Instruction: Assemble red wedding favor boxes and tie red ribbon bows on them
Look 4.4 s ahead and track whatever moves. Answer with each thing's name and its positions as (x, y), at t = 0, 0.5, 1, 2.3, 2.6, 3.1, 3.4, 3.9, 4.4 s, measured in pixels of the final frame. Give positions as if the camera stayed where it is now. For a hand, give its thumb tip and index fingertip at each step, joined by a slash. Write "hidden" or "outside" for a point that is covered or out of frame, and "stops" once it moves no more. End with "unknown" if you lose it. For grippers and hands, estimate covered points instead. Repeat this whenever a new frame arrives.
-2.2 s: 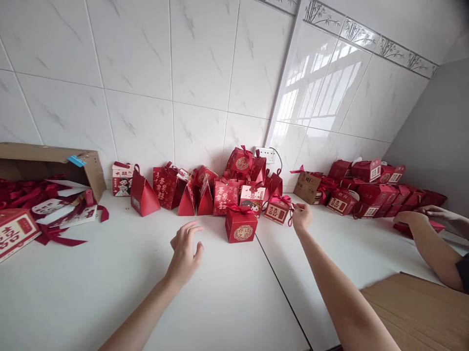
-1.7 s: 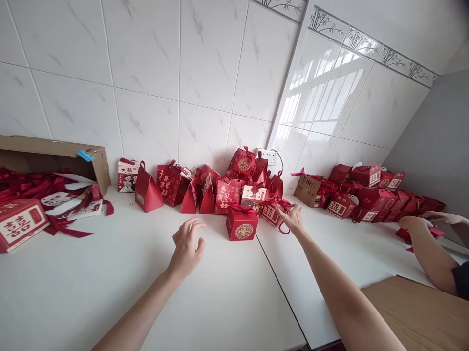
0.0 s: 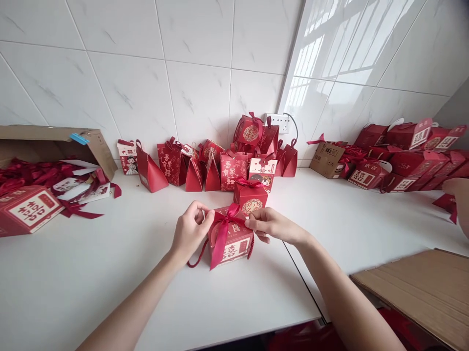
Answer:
left hand: (213, 212)/(208, 218) (213, 209)/(196, 225) (216, 215)/(202, 230) (220, 215)/(207, 227) (218, 212)/(206, 226) (212, 208)/(200, 222) (211, 210)/(200, 222) (212, 211)/(197, 223) (214, 213)/(214, 206)
right hand: (242, 224)/(260, 234) (256, 195)/(263, 217) (255, 234)/(263, 232) (241, 211)/(251, 221) (244, 203)/(250, 221) (242, 207)/(249, 219) (240, 208)/(242, 220) (243, 209)/(249, 218) (230, 235)/(230, 222)

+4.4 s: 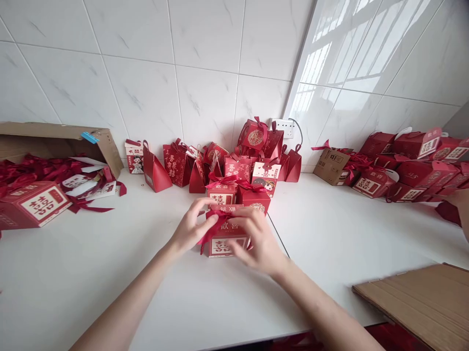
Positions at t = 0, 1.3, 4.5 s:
red double-happiness favor box with ribbon bow and cord handle: (226, 234) (228, 244) (238, 239)
left hand: (216, 214)/(216, 206) (228, 221)/(227, 224) unknown
right hand: (231, 236)/(231, 223) (245, 238)/(241, 238) unknown

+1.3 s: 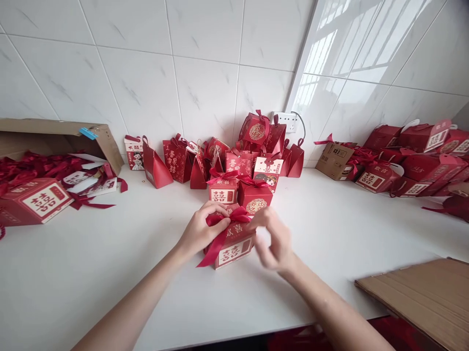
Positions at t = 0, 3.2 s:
red double-happiness favor box with ribbon bow and cord handle: (230, 240) (240, 235)

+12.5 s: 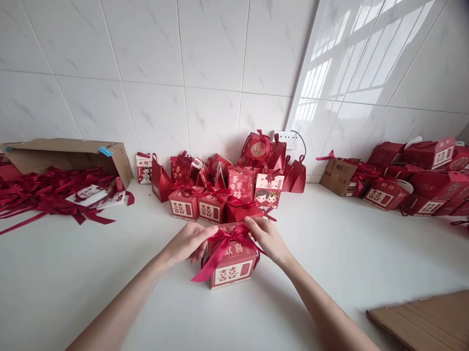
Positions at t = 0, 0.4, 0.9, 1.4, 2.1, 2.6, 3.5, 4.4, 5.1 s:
red double-happiness favor box with ribbon bow and cord handle: (232, 257) (234, 257) (234, 257) (235, 235) (236, 227) (236, 229) (274, 252) (352, 309) hidden
left hand: (218, 226)/(201, 251) (218, 232)/(205, 249) (215, 227)/(204, 245) (208, 226)/(205, 233) (226, 269)/(221, 279) (223, 271)/(219, 277) (212, 239)/(211, 248) unknown
right hand: (245, 216)/(255, 234) (247, 232)/(253, 240) (251, 236)/(252, 230) (242, 258)/(252, 205) (238, 258)/(267, 214) (240, 257)/(268, 214) (287, 256)/(251, 253) outside/(417, 305) unknown

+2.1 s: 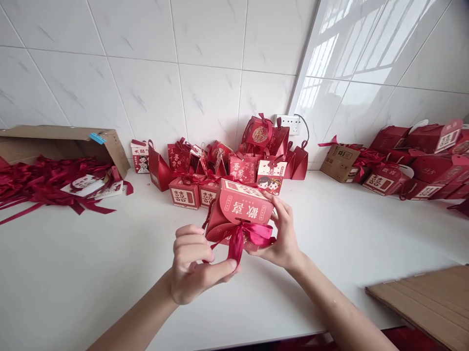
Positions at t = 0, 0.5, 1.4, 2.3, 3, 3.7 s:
red double-happiness favor box with ribbon bow and cord handle: (240, 214) (240, 217) (280, 238) (358, 289) hidden hidden
left hand: (233, 256)/(228, 266) (231, 258)/(226, 263) (215, 227)/(215, 236) unknown
right hand: (242, 245)/(274, 200) (244, 244)/(274, 200) (295, 242)/(257, 240) outside/(426, 284) unknown

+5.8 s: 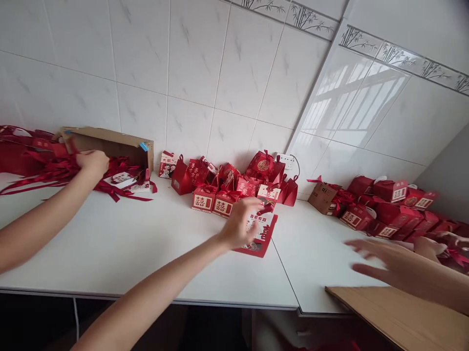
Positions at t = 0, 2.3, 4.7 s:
red favor box with cartoon couple print: (257, 235) (235, 240) (235, 238)
left hand: (260, 223)/(263, 212) (240, 224)/(249, 211) (243, 219)/(244, 208)

